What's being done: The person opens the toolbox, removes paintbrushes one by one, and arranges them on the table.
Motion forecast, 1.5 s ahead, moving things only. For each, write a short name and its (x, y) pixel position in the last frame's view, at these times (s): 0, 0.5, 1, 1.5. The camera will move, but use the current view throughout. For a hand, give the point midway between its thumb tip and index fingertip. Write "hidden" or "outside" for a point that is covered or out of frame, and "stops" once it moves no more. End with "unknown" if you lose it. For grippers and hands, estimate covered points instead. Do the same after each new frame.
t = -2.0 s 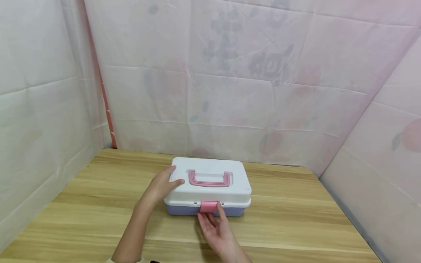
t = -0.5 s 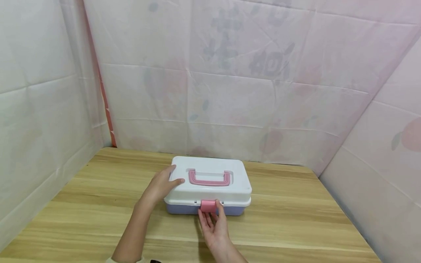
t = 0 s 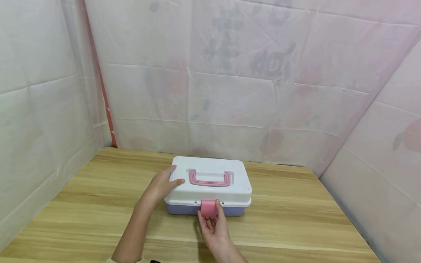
right hand: (218, 207) (218, 209) (218, 211) (214, 219)

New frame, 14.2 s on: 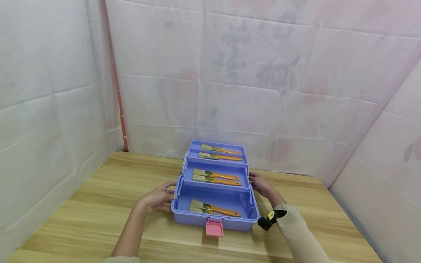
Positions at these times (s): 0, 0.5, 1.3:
right hand: (251, 176) (250, 175) (255, 164)

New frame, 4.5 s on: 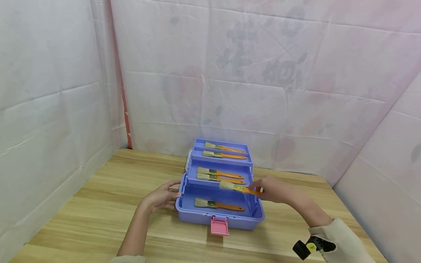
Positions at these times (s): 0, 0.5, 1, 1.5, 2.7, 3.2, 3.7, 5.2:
orange-handled paintbrush: (242, 189) (260, 181) (272, 179) (276, 180) (273, 187) (267, 191) (264, 194) (263, 196)
right hand: (257, 196) (277, 191) (287, 189) (290, 190) (278, 191) (272, 196) (270, 199) (271, 202)

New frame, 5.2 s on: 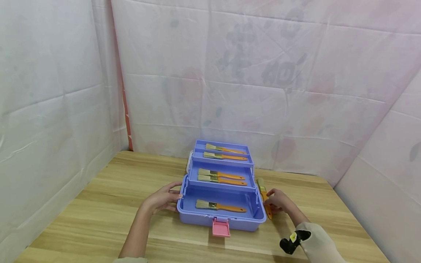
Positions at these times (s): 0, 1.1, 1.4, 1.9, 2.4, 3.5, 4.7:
orange-handled paintbrush: (220, 207) (220, 207) (220, 207) (220, 207) (219, 206) (226, 206) (234, 197)
right hand: (272, 203) (264, 180) (249, 186) (232, 206) (229, 211) (238, 211) (248, 203)

